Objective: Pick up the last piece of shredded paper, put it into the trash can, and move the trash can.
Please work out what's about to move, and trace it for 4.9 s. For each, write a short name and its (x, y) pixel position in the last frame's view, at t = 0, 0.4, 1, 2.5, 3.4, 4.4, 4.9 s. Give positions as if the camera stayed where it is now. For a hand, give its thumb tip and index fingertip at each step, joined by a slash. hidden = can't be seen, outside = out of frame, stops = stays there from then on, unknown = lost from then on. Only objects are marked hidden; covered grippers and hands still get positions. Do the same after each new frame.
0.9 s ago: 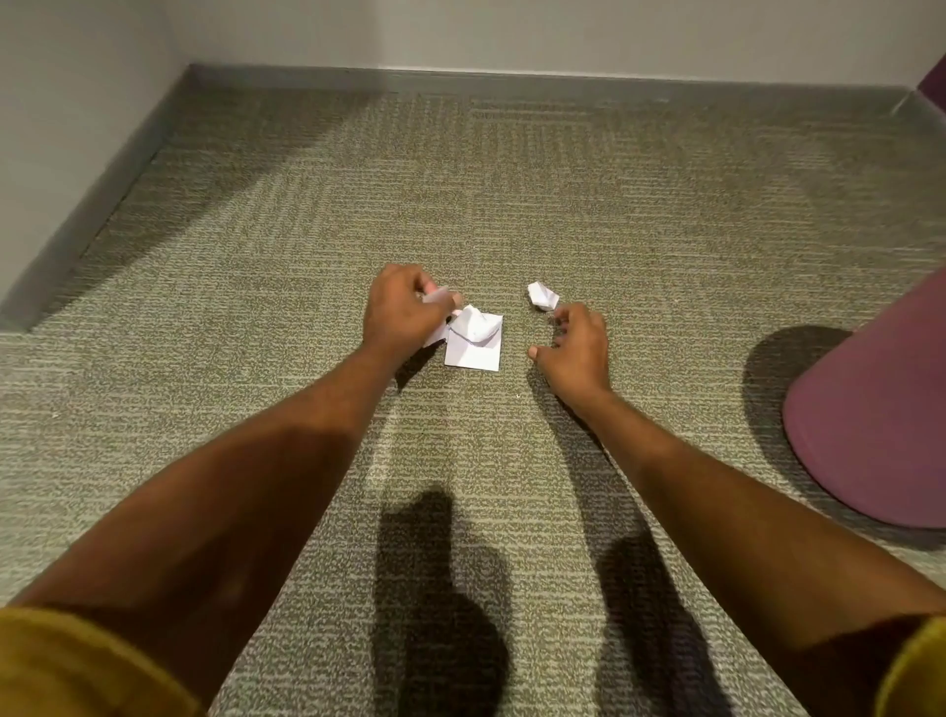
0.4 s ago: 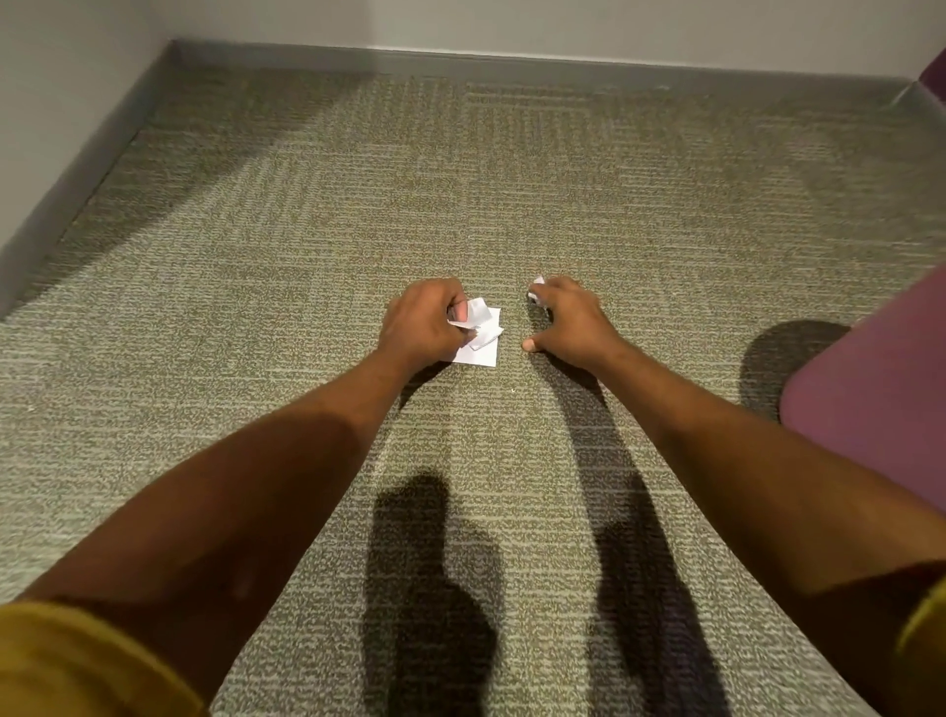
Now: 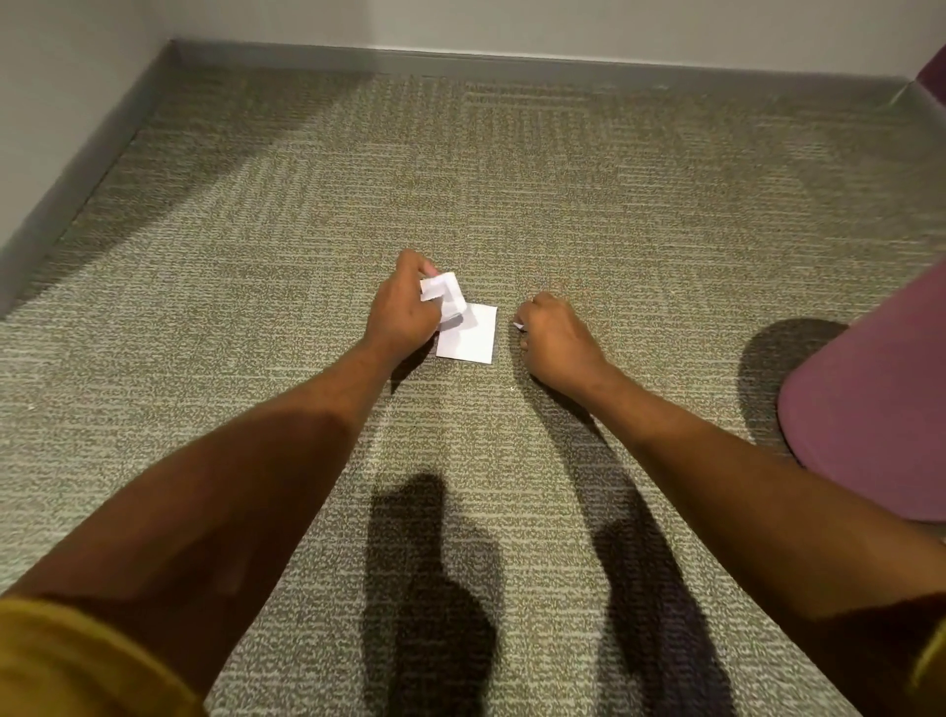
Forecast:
bunch of white paper scraps: (443, 294) (423, 297) (431, 300) (732, 203) outside hidden hidden
square white paper piece: (469, 336) (465, 322) (473, 315) (881, 187) outside hidden hidden
left hand: (426, 305)/(431, 279) (401, 295)/(413, 303) (450, 308)/(431, 307) (729, 181)/(758, 192) outside outside outside
right hand: (538, 342)/(525, 327) (432, 339)/(506, 313) (487, 342)/(500, 311) (805, 213)/(771, 204) outside outside outside

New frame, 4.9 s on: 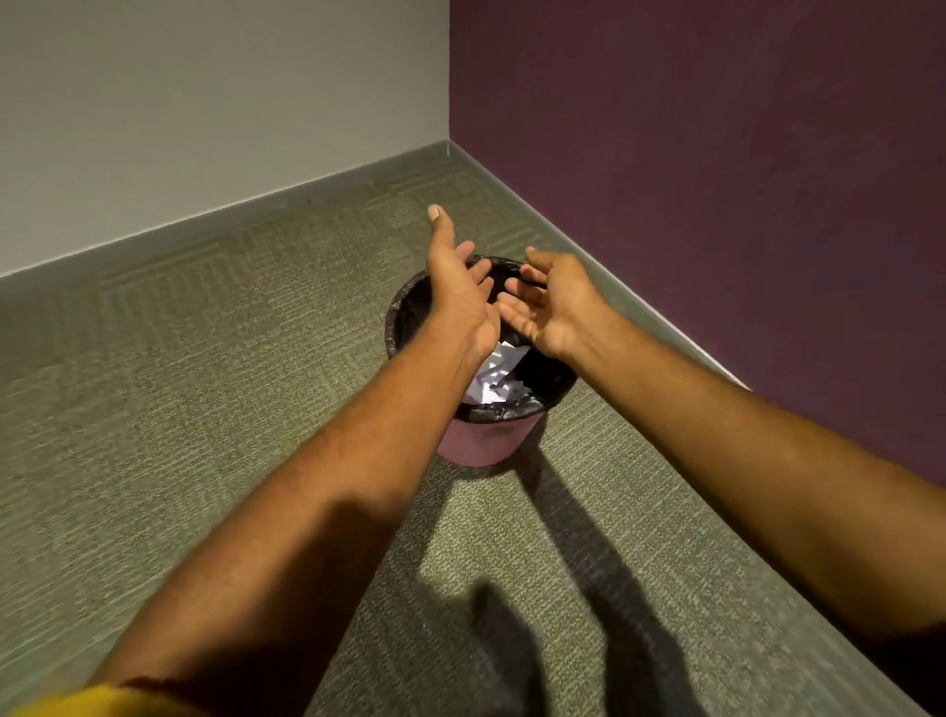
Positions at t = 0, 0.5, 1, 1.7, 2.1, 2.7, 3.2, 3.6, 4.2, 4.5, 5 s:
pink trash can with black liner: (485, 377) (485, 377) (485, 377) (485, 377) (485, 377) (485, 371) (507, 315) (488, 171) (445, 133) (442, 116) (443, 118)
left hand: (448, 207)/(485, 246) (404, 68)/(465, 157) outside outside/(413, 20) (418, 270)/(414, 301) (431, 347)/(424, 353) (457, 246)/(436, 266) (427, 112)/(425, 107) (390, 72)/(388, 79) (402, 68)/(397, 65) (416, 70)/(397, 71)
right hand: (522, 257)/(511, 273) (523, 141)/(502, 168) outside (559, 17)/(543, 59) (568, 256)/(560, 276) (561, 364)/(561, 370) (595, 278)/(598, 270) (570, 121)/(572, 117) (491, 105)/(491, 106) (475, 104)/(477, 110) (467, 114)/(472, 116)

